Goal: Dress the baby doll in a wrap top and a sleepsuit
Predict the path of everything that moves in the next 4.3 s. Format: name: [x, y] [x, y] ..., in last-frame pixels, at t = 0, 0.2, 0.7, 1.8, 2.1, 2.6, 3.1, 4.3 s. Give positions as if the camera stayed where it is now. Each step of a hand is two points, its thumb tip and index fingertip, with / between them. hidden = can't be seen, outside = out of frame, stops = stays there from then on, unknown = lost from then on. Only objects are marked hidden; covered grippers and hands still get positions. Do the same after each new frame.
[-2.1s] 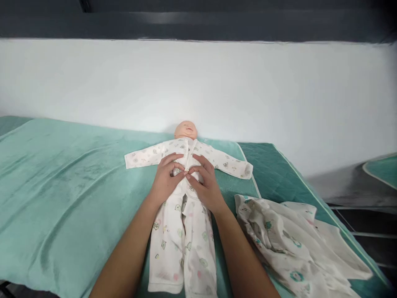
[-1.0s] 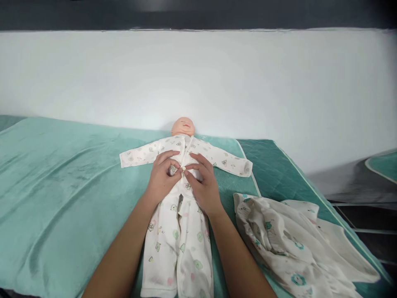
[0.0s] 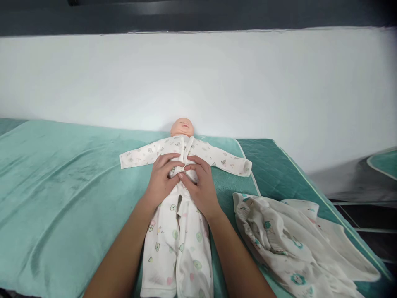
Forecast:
baby doll with white cloth body: [182, 156] [182, 156] [182, 156] [182, 156] [182, 156] [182, 156] [180, 160] [193, 160]
white baby top with small pastel print: [184, 155] [184, 155] [185, 155] [183, 155] [187, 157] [193, 157] [186, 154] [162, 169]
left hand: [181, 172]/[185, 167] [182, 172]/[188, 167] [182, 172]/[186, 164] [166, 166]/[168, 165] [129, 161]/[127, 153] [159, 154]/[166, 147] [158, 150]/[160, 143] [141, 156]/[144, 150]
right hand: [182, 174]/[184, 171] [184, 173]/[185, 172] [189, 171]/[191, 173] [210, 166]/[214, 171] [226, 167]/[235, 167] [176, 151]/[177, 143] [161, 151]/[162, 148] [173, 146]/[175, 140]

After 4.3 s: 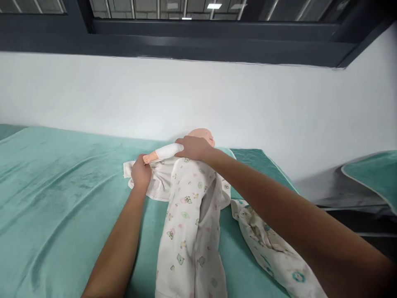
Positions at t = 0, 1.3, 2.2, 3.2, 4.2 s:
baby doll with white cloth body: [194, 168] [187, 165] [180, 163] [165, 169] [169, 172]
white baby top with small pastel print: [164, 176] [214, 176] [218, 181] [208, 180] [210, 180]
left hand: [145, 164]/[147, 158] [160, 164]/[165, 154] [213, 167]/[211, 166] [189, 154]/[192, 151] [193, 162]/[193, 156]
right hand: [176, 155]/[177, 150] [210, 162]/[207, 155] [222, 163]/[218, 160] [225, 162]/[221, 155] [222, 164]/[214, 156]

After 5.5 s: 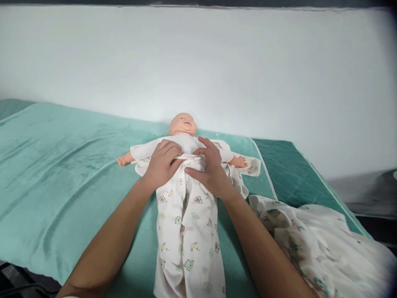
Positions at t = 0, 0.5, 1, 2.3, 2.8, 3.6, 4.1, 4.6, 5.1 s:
white baby pants with small pastel print: [188, 223] [192, 241] [191, 244] [184, 240] [183, 254] outside hidden hidden hidden
left hand: [183, 157]/[181, 161] [173, 157]/[172, 158] [169, 168]/[174, 167] [171, 187]/[167, 180] [170, 220]/[163, 217] outside unknown
right hand: [186, 169]/[194, 158] [219, 180]/[224, 193] [200, 183]/[215, 197] [192, 206]/[198, 202] [193, 223]/[199, 225] outside unknown

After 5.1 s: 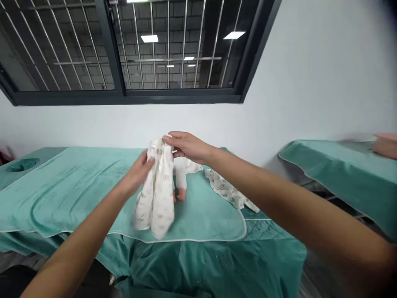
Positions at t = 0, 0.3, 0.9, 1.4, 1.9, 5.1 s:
baby doll with white cloth body: [179, 166] [179, 166] [175, 160] [154, 153] [125, 157] [126, 158]
white baby pants with small pastel print: [156, 189] [152, 171] [152, 167] [152, 167] [152, 167] hidden
left hand: [158, 159]/[159, 155] [151, 172]/[144, 167] [173, 164]/[173, 165] [150, 151]/[153, 155] [120, 160]/[122, 165] [129, 215]/[125, 201]
right hand: [164, 139]/[169, 147] [164, 153]/[167, 157] [175, 147]/[182, 145] [158, 140]/[163, 140] unknown

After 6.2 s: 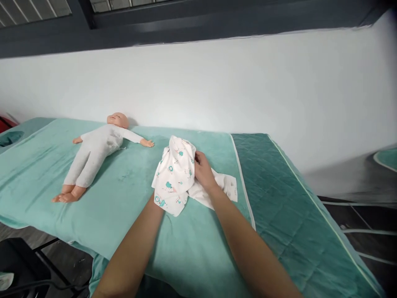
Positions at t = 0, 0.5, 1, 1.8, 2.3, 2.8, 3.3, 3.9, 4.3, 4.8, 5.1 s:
white wrap top with teal print: [202, 186] [205, 188] [185, 179] [186, 184] [184, 197] [186, 199] [202, 216] [177, 208] [174, 199] [181, 195] [184, 201]
white baby pants with teal print: [174, 175] [188, 180] [231, 171] [284, 240] [287, 232] stops
right hand: [190, 156]/[191, 151] [190, 165]/[194, 151] [251, 149]/[243, 144] [280, 204]/[273, 193] [204, 192]/[198, 178] [195, 182]/[188, 178] [196, 155]/[198, 157] [225, 168]/[223, 159] [250, 160]/[233, 152] [245, 159]/[230, 157] [275, 174]/[251, 173]

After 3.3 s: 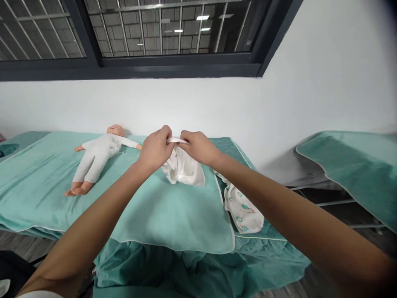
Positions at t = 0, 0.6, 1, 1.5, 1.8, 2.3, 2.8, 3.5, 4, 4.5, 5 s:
white wrap top with teal print: [181, 164] [170, 167] [168, 160] [171, 163] [174, 168] [169, 182] [168, 181] [169, 170] stops
left hand: [170, 142]/[172, 140] [149, 146]/[145, 147] [138, 138]/[146, 130] [139, 146]/[141, 140] [133, 152]/[130, 153] [153, 165]/[155, 159] [162, 163]/[158, 156] [163, 154]/[161, 150] [162, 159]/[159, 154] [162, 171]/[159, 164] [135, 171]/[130, 163]
right hand: [178, 143]/[180, 145] [195, 150]/[194, 146] [205, 144]/[199, 142] [204, 145]/[198, 146] [219, 151]/[210, 154] [180, 169]/[174, 162] [173, 165]/[177, 155] [175, 155]/[177, 151] [173, 161]/[177, 154] [170, 173]/[174, 165] [177, 194]/[173, 183]

